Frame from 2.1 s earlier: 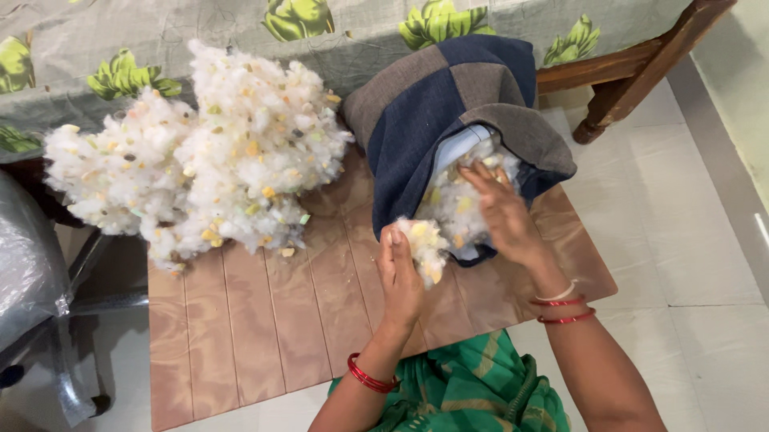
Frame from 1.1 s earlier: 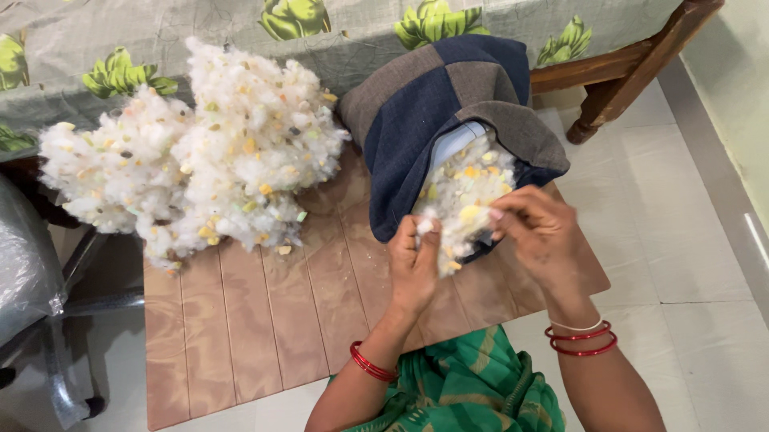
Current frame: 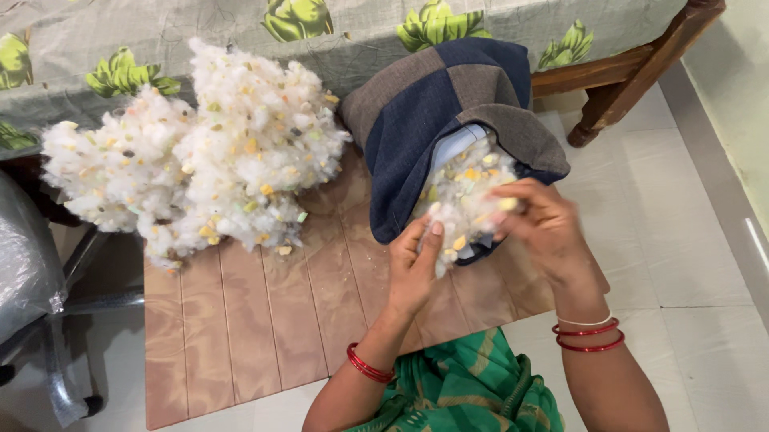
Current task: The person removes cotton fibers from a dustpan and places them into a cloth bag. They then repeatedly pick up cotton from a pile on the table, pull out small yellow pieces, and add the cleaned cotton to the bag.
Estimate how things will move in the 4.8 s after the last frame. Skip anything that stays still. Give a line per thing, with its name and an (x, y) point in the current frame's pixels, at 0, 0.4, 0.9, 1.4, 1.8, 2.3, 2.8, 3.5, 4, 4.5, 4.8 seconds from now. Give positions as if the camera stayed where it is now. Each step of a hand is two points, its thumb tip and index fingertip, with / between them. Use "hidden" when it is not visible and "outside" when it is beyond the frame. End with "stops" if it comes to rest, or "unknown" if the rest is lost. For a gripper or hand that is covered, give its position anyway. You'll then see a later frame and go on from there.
small cotton clump with yellow bits: (452, 232) (457, 240) (414, 237) (424, 244) (430, 248) (442, 250) (435, 240) (437, 235) (442, 230) (450, 226) (456, 229)
left hand: (439, 227)/(450, 217) (449, 236)/(451, 238) (406, 225)/(409, 225) (419, 230)/(423, 231) (434, 229)/(438, 226) (447, 239)/(449, 241) (424, 222)/(426, 205) (427, 227)/(433, 223) (453, 236)/(453, 226) (440, 226)/(443, 221) (442, 227)/(447, 227)
right hand: (493, 219)/(493, 196) (483, 221)/(477, 218) (440, 227)/(453, 181) (470, 209)/(463, 194) (464, 251)/(467, 202) (469, 233)/(465, 227) (458, 244)/(454, 225) (491, 213)/(486, 205) (462, 231)/(463, 226) (472, 228)/(476, 209) (484, 223)/(487, 213)

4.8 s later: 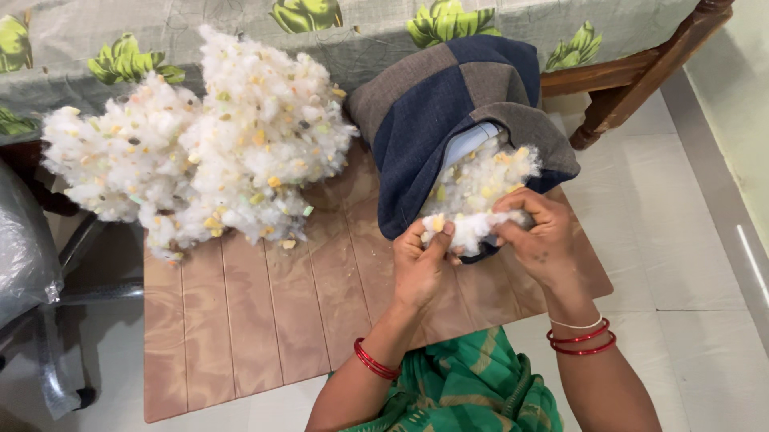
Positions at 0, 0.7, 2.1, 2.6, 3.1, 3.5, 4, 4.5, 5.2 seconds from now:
small cotton clump with yellow bits: (464, 228) (463, 223) (427, 233) (446, 231) (472, 233) (472, 234) hidden hidden hidden
left hand: (450, 226)/(455, 226) (450, 224)/(453, 221) (432, 232)/(425, 209) (455, 232)/(441, 201) (459, 233)/(466, 231) (466, 230)/(477, 227) (477, 212)/(483, 196) (499, 231)/(484, 197) (499, 247)/(480, 207)
right hand: (492, 222)/(496, 213) (471, 236)/(472, 207) (451, 205)/(463, 183) (488, 251)/(495, 199) (494, 231)/(489, 221) (477, 241)/(472, 219) (532, 205)/(533, 180) (461, 223)/(466, 185) (504, 203)/(501, 191)

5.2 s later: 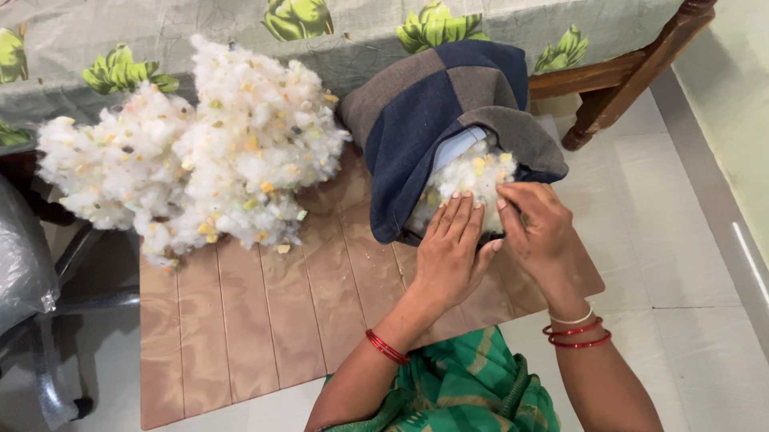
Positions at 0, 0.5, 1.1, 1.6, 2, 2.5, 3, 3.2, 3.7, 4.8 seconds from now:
fluffy cotton handful with yellow and green bits: hidden hidden hidden hidden (310, 232) (336, 233) (361, 265) (375, 271) (407, 280) (436, 276)
left hand: (498, 243)/(479, 203) (360, 260)/(357, 242) (263, 251)/(210, 224) (284, 244)/(276, 188) (289, 212)/(290, 191) (282, 232)/(261, 201) (365, 259)/(359, 236) (367, 255)/(371, 243) (415, 268)/(412, 246) (437, 250)/(434, 237)
right hand: (503, 199)/(500, 187) (367, 255)/(358, 244) (269, 236)/(231, 210) (282, 216)/(271, 205) (321, 233)/(315, 229) (355, 250)/(354, 235) (381, 295)/(362, 276) (406, 278)/(399, 235) (435, 264)/(416, 253) (446, 263)/(437, 240)

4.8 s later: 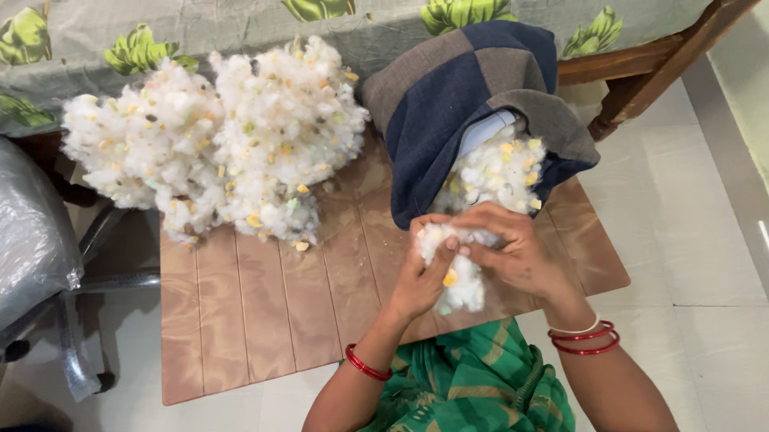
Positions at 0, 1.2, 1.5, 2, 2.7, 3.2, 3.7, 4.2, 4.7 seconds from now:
fluffy cotton handful with yellow and green bits: (452, 264) (423, 254) (428, 257) (428, 259) (412, 256) (439, 270) (434, 270) (460, 270) (479, 272)
left hand: (453, 238)/(449, 226) (413, 225)/(414, 228) (420, 227)/(419, 232) (418, 231)/(418, 234) (390, 222)/(403, 220) (447, 253)/(447, 234) (437, 248)/(439, 243) (459, 238)/(462, 253) (471, 233)/(470, 252)
right hand: (462, 251)/(453, 228) (557, 185)/(558, 176) (455, 224)/(477, 171) (459, 193)/(474, 172) (450, 260)/(444, 230) (451, 241)/(447, 231) (498, 215)/(505, 210) (476, 242)/(473, 235) (485, 256)/(481, 230)

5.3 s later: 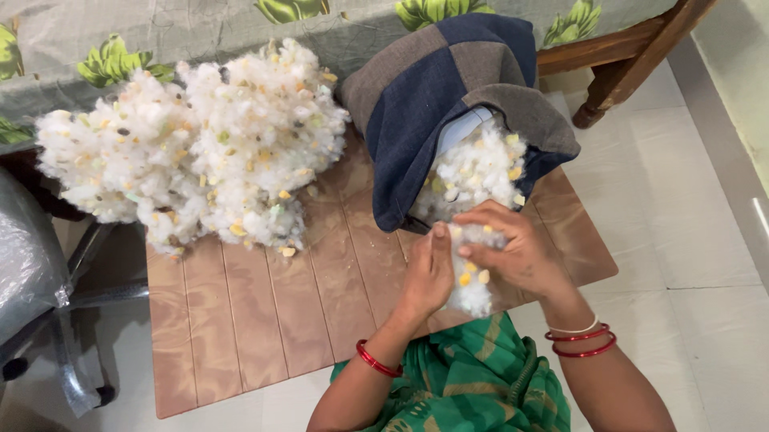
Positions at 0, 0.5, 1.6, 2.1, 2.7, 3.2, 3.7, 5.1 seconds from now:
fluffy cotton handful with yellow and green bits: (467, 266) (454, 260) (460, 258) (462, 262) (418, 260) (426, 261) (443, 257) (417, 245)
left hand: (443, 225)/(451, 246) (430, 218)/(432, 241) (453, 237)/(451, 235) (451, 241)/(450, 241) (396, 230)/(399, 233) (406, 232)/(407, 234) (428, 225)/(430, 231) (420, 231)/(418, 221)
right hand: (463, 251)/(458, 226) (507, 208)/(510, 206) (472, 245)/(467, 212) (495, 229)/(495, 218) (442, 219)/(462, 159) (432, 201)/(450, 165) (500, 196)/(491, 181) (459, 234)/(453, 214)

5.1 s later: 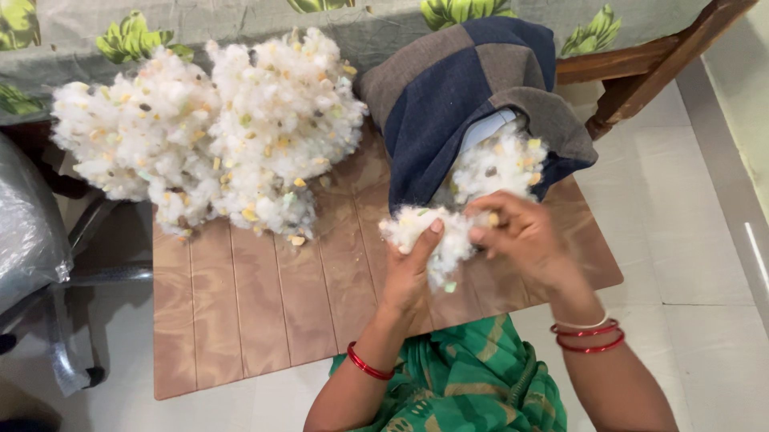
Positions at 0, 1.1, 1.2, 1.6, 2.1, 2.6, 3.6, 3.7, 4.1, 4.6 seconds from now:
fluffy cotton handful with yellow and green bits: (433, 242) (437, 246) (436, 248) (438, 247) (453, 248) (461, 244) (445, 253) (453, 251) (456, 259) (428, 243)
left hand: (437, 228)/(435, 218) (445, 239)/(442, 228) (441, 239)/(440, 228) (442, 231)/(439, 219) (439, 225)/(443, 233) (466, 238)/(462, 208) (445, 238)/(445, 228) (456, 241)/(458, 232) (463, 248)/(465, 247) (430, 227)/(417, 205)
right hand: (476, 234)/(471, 214) (511, 206)/(516, 198) (514, 203)/(525, 196) (513, 201)/(512, 185) (496, 229)/(496, 224) (501, 220)/(507, 213) (531, 204)/(535, 196) (495, 224)/(493, 209) (499, 254)/(483, 236) (448, 229)/(473, 172)

